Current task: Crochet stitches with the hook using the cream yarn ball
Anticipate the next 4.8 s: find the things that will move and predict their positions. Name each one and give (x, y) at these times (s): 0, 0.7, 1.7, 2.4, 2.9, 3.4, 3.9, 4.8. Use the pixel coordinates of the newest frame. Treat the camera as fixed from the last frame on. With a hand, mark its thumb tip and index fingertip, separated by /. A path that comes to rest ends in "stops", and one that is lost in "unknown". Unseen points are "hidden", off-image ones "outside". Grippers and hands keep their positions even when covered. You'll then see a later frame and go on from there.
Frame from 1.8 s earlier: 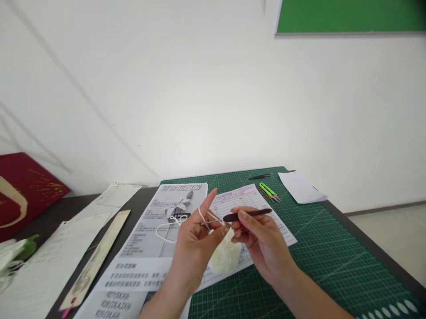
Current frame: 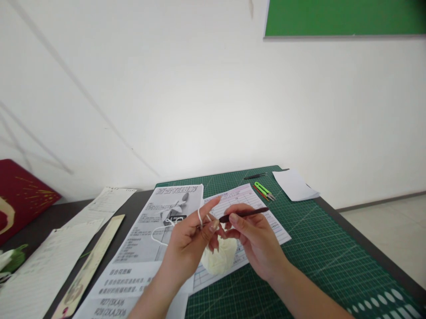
dark-handled crochet hook: (238, 215) (241, 219) (243, 219) (238, 221) (241, 220) (246, 219) (243, 223) (240, 217)
cream yarn strand with stitches: (215, 222) (215, 223) (219, 222) (218, 227) (221, 230) (225, 230) (228, 236) (227, 235)
left hand: (218, 222)/(221, 199) (221, 220)/(217, 194) (224, 228)/(218, 192) (225, 234)/(222, 196) (218, 236)/(218, 196) (176, 245)/(200, 195) (180, 197)/(183, 204) (191, 192)/(206, 204)
right hand: (231, 217)/(228, 213) (221, 227)/(223, 219) (224, 226)/(225, 220) (223, 231)/(221, 227) (222, 234)/(227, 224) (230, 232)/(234, 221) (230, 239)/(232, 228) (233, 234)/(231, 227)

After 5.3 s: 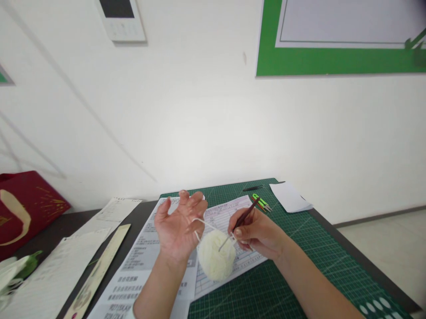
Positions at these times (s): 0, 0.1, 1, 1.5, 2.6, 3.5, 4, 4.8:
dark-handled crochet hook: (241, 221) (241, 221) (244, 219) (250, 223) (248, 221) (238, 214) stops
cream yarn strand with stitches: (230, 235) (229, 235) (225, 228) (224, 227) (226, 222) (223, 220) stops
left hand: (174, 199)/(182, 197) (170, 195)/(178, 185) (221, 233)/(222, 195) (225, 225)/(218, 192) (225, 222)/(218, 198) (223, 219)/(206, 191) (223, 218)/(213, 197) (221, 219)/(188, 191)
right hand: (234, 235)/(232, 230) (233, 235)/(231, 230) (227, 228)/(229, 222) (228, 224)/(226, 224) (235, 219)/(228, 219) (234, 213)/(234, 212) stops

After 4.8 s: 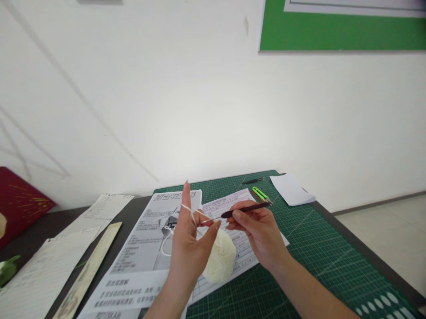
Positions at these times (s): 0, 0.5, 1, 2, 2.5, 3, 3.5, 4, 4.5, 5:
dark-handled crochet hook: (238, 211) (243, 226) (238, 212) (254, 211) (256, 212) (264, 220) (265, 254) (256, 253) (247, 243) (242, 241)
cream yarn strand with stitches: (218, 220) (220, 222) (222, 228) (232, 241) (232, 241) (230, 239) (225, 232) (218, 224) (212, 220) (212, 221)
left hand: (219, 218)/(181, 188) (220, 219)/(193, 189) (225, 223)/(194, 189) (238, 240)/(211, 195) (238, 240)/(213, 195) (236, 237)/(210, 196) (229, 228)/(206, 196) (222, 220)/(198, 197) (214, 218)/(186, 195) (213, 218)/(186, 194)
right hand: (234, 212)/(234, 209) (234, 227)/(232, 223) (242, 207)/(236, 210) (257, 201)/(253, 211) (260, 203)/(254, 213) (262, 223)/(253, 228) (249, 253)/(239, 254) (245, 250)/(231, 244) (241, 245)/(229, 237) (237, 244)/(223, 238)

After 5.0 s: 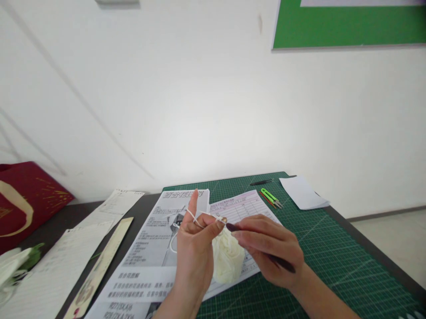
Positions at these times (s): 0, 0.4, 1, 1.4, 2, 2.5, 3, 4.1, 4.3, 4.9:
dark-handled crochet hook: (254, 243) (252, 249) (267, 233) (270, 214) (254, 212) (253, 212) (253, 213) (258, 214) (258, 214) (265, 217)
cream yarn strand with stitches: (222, 221) (221, 218) (224, 220) (229, 227) (228, 221) (227, 222) (228, 221) (222, 222) (222, 223) (223, 234)
left hand: (224, 217)/(196, 192) (223, 218)/(184, 186) (226, 217)/(192, 186) (232, 223)/(206, 188) (232, 221)/(206, 192) (232, 220)/(201, 190) (230, 221)/(208, 195) (226, 222)/(207, 188) (225, 225)/(209, 188) (223, 242)/(224, 195)
right hand: (249, 245)/(235, 239) (247, 249)/(234, 240) (258, 235)/(251, 229) (268, 211)/(262, 210) (253, 207)/(248, 207) (252, 206)/(246, 209) (253, 205)/(246, 209) (259, 213)/(254, 209) (260, 212)/(256, 209) (266, 218)/(262, 217)

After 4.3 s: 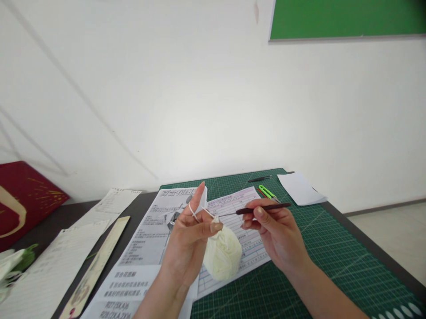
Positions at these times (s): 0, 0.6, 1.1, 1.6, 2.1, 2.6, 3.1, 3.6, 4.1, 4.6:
dark-handled crochet hook: (254, 210) (260, 213) (265, 221) (265, 222) (263, 218) (262, 218) (261, 214) (263, 218) (261, 218) (258, 218)
cream yarn strand with stitches: (216, 220) (217, 231) (218, 232) (218, 231) (220, 235) (220, 229) (220, 231) (219, 236) (221, 229) (220, 225)
left hand: (220, 222)/(204, 186) (217, 239)/(219, 192) (217, 241)/(220, 192) (220, 239)/(220, 193) (222, 241)/(219, 193) (226, 234)/(215, 186) (222, 238)/(215, 188) (220, 243)/(221, 192) (227, 232)/(216, 188) (226, 226)/(217, 188)
right hand: (255, 208)/(251, 205) (261, 214)/(257, 214) (263, 222)/(258, 223) (263, 224)/(258, 227) (266, 220)/(260, 221) (261, 220)/(257, 218) (262, 217)/(259, 215) (266, 223)/(261, 223) (262, 221)/(259, 220) (259, 221)/(256, 215)

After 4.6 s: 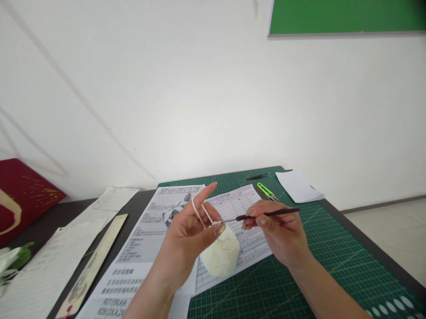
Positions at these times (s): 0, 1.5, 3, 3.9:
dark-handled crochet hook: (256, 215) (247, 208) (255, 208) (262, 216)
cream yarn strand with stitches: (218, 223) (221, 215) (217, 218) (219, 229)
left hand: (224, 224)/(215, 186) (227, 213)/(184, 189) (220, 218)/(195, 181) (223, 232)/(206, 183)
right hand: (257, 219)/(254, 213) (243, 204)/(239, 208) (257, 209)/(254, 205) (264, 219)/(260, 218)

